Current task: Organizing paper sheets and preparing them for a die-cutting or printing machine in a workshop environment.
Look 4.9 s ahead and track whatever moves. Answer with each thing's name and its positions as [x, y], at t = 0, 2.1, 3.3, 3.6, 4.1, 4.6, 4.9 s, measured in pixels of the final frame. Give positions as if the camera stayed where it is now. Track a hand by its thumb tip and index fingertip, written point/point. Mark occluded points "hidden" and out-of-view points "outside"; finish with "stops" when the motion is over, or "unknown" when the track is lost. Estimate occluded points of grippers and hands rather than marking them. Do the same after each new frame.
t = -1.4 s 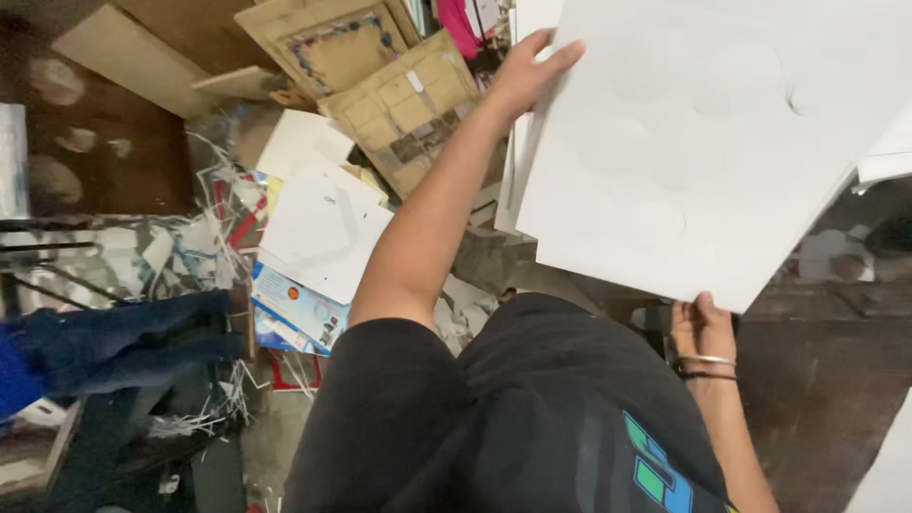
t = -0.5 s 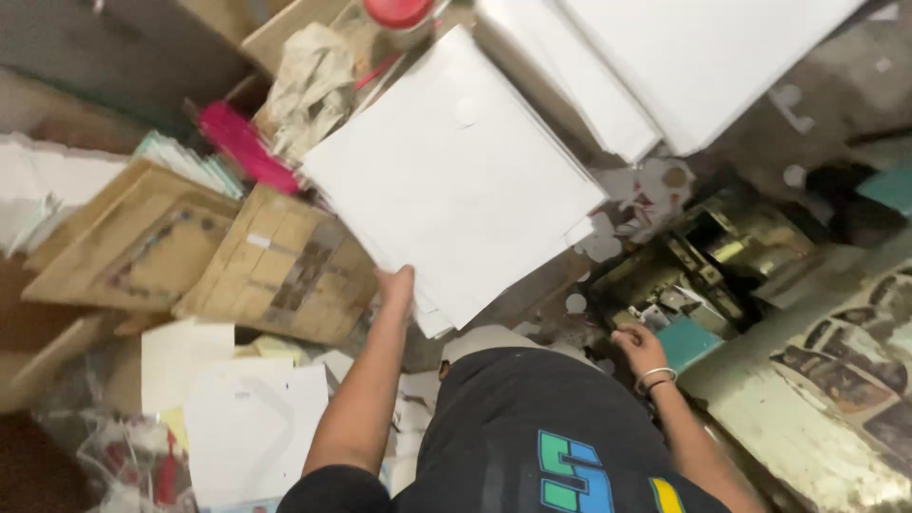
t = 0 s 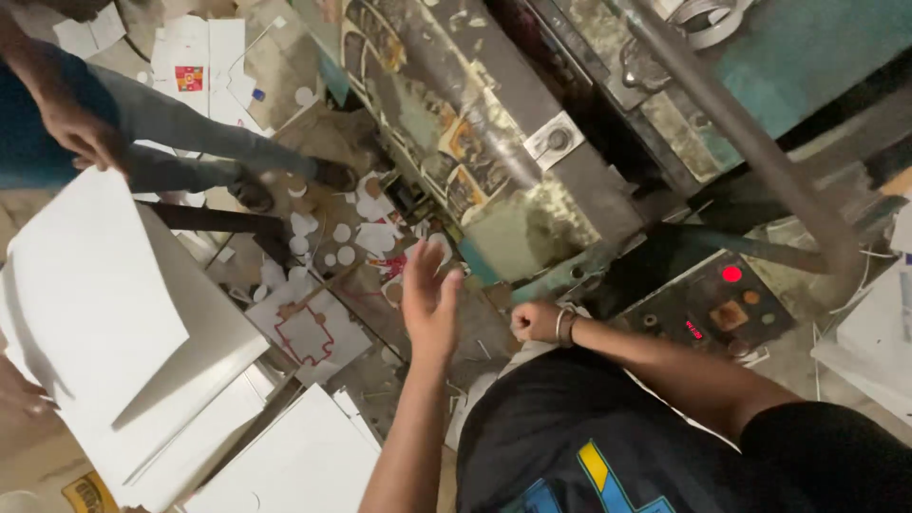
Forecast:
white paper sheet: hidden hidden [343, 371] outside outside outside outside
right hand: [515, 331]/[531, 323] [426, 397]/[419, 378] [474, 310]/[480, 324] [388, 396]/[382, 394] [380, 375]/[382, 369] [511, 346]/[517, 328] [541, 344]/[548, 340]

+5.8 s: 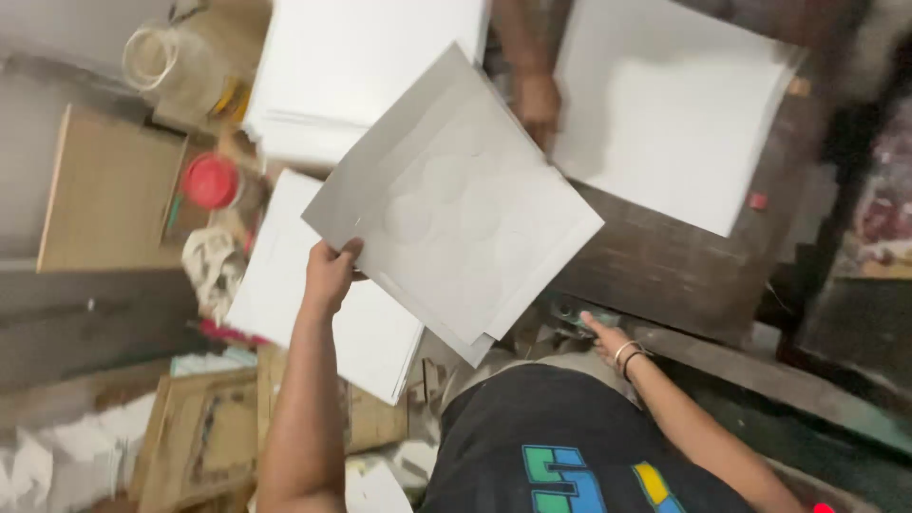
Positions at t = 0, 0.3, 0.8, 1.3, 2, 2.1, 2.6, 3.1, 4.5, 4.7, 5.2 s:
white paper sheet: [449, 207] [370, 255] [406, 296] [354, 285] hidden hidden hidden hidden hidden hidden hidden
white paper sheet: [670, 107] hidden hidden hidden [813, 121] [743, 114] [432, 268] [348, 275] [420, 264] [420, 264] hidden
white paper sheet: hidden hidden hidden hidden outside outside outside hidden outside [803, 200] [371, 241]
left hand: [356, 242]/[361, 240] [287, 321]/[289, 316] [290, 316]/[281, 324] [331, 298]/[292, 299] [763, 223]/[737, 216] [687, 192]/[673, 198] [331, 304]/[330, 305] [376, 354]/[377, 355] [839, 217]/[790, 188] [660, 193]/[642, 187] [302, 316]/[297, 313]
right hand: [580, 325]/[599, 343] [489, 278]/[480, 281] [522, 297]/[532, 297] [624, 391]/[631, 386] [622, 380]/[619, 381] [631, 374]/[627, 375] [577, 312]/[570, 315] [496, 244]/[495, 239] [671, 370]/[656, 373] [698, 364]/[674, 364] [530, 276]/[528, 275]

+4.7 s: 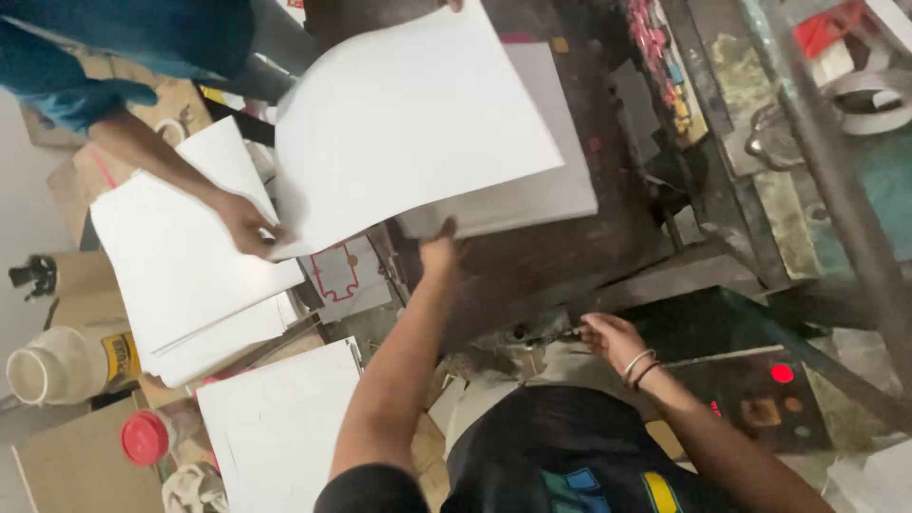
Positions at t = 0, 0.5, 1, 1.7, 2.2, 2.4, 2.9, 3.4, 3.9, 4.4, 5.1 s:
white paper sheet: [520, 178] [245, 428] [284, 436] [273, 425] [273, 425] [273, 425] [273, 425] hidden hidden hidden hidden
white paper sheet: [413, 128] [413, 128] [413, 128] [413, 128] [413, 128] [472, 124] [196, 479] outside [278, 459] [256, 437] [256, 437]
white paper sheet: hidden hidden hidden hidden [230, 187] [230, 187] [230, 187] hidden hidden hidden [420, 262]
left hand: [450, 223]/[443, 221] outside/[248, 511] [278, 486]/outside [314, 400]/[290, 404] [577, 200]/[538, 172] [498, 193]/[486, 189] [233, 476]/[237, 468] [319, 486]/[327, 489] [315, 502]/outside [481, 257]/[457, 222] [367, 276]/[366, 280]
right hand: [589, 318]/[579, 327] [407, 349]/[405, 348] [390, 345]/[396, 340] [550, 322]/[565, 326] [546, 365]/[555, 369] [560, 352]/[567, 360] [447, 332]/[446, 334] [359, 343]/[360, 338] [548, 324]/[561, 326] [556, 333]/[558, 342] [562, 315]/[560, 309]

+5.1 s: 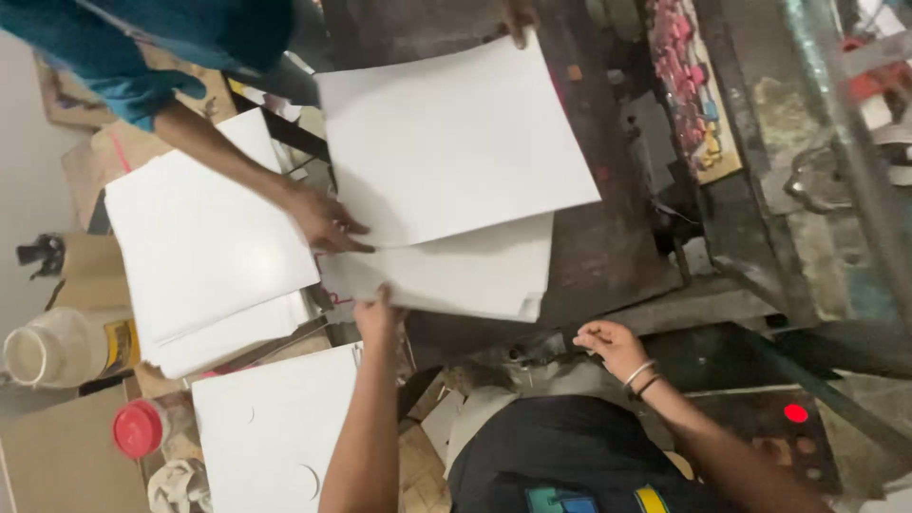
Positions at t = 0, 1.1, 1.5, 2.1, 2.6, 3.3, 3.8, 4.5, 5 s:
white paper sheet: [449, 271] [239, 463] [340, 380] [340, 380] [340, 380] hidden hidden hidden hidden
white paper sheet: [453, 143] hidden hidden [624, 81] [405, 320] [275, 468] [317, 432] [355, 413] [355, 413]
white paper sheet: hidden hidden [202, 160] [202, 160] [202, 160] [202, 160] [202, 160] [202, 160] [476, 254]
left hand: [389, 280]/[386, 284] [344, 502]/[349, 500] unknown
right hand: [579, 336]/[577, 330] [465, 315]/[468, 315] [586, 362]/[586, 370] [625, 347]/[622, 356] [561, 341]/[548, 356] [411, 344]/[416, 337] [568, 354]/[576, 337] [601, 342]/[610, 349] [603, 315]/[595, 323]

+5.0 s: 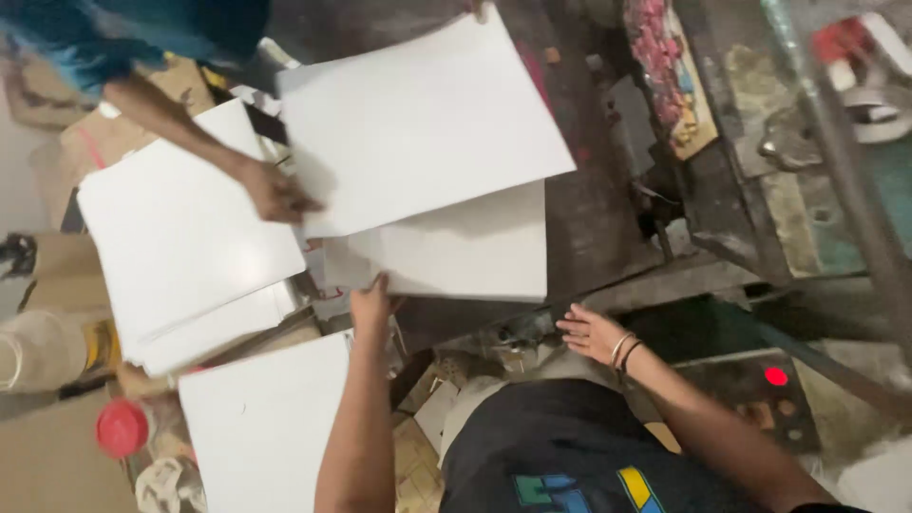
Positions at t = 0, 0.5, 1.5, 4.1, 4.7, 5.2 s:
white paper sheet: [449, 249] [259, 391] [284, 411] stops
white paper sheet: [425, 125] hidden hidden hidden [579, 59] [349, 318]
left hand: [386, 268]/[379, 272] [301, 493]/[305, 484] unknown
right hand: [573, 305]/[567, 313] [396, 346]/[393, 344] [554, 341]/[561, 344] [565, 334]/[572, 342] [589, 333]/[583, 341] [504, 296]/[500, 310]

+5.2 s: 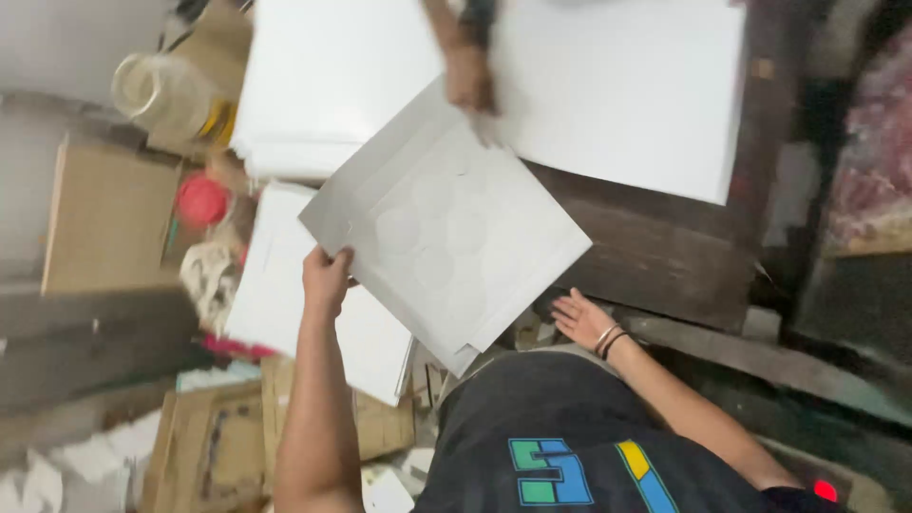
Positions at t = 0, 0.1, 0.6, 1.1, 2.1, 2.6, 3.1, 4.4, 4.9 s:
white paper sheet: [445, 228] [397, 259] [348, 278] [352, 296] [336, 277] [336, 277] hidden hidden hidden
white paper sheet: [620, 86] [620, 86] hidden hidden [812, 121] [465, 230] [300, 320] [400, 275] [400, 275]
white paper sheet: hidden hidden hidden hidden outside outside outside outside [546, 207]
left hand: [349, 249]/[348, 248] [291, 290]/[292, 286] [281, 327]/[236, 343] [276, 330]/[242, 333] [723, 195]/[687, 185] [375, 271]/[365, 262] [352, 370]/[355, 369] [882, 243]/[844, 181] [453, 208]/[449, 205]
right hand: [574, 289]/[558, 298] [532, 280]/[523, 282] [458, 237]/[459, 202] [458, 270]/[450, 237] [627, 362]/[627, 362] [558, 296]/[546, 300] [453, 307]/[456, 308] [623, 354]/[630, 365] [633, 314]/[617, 318]

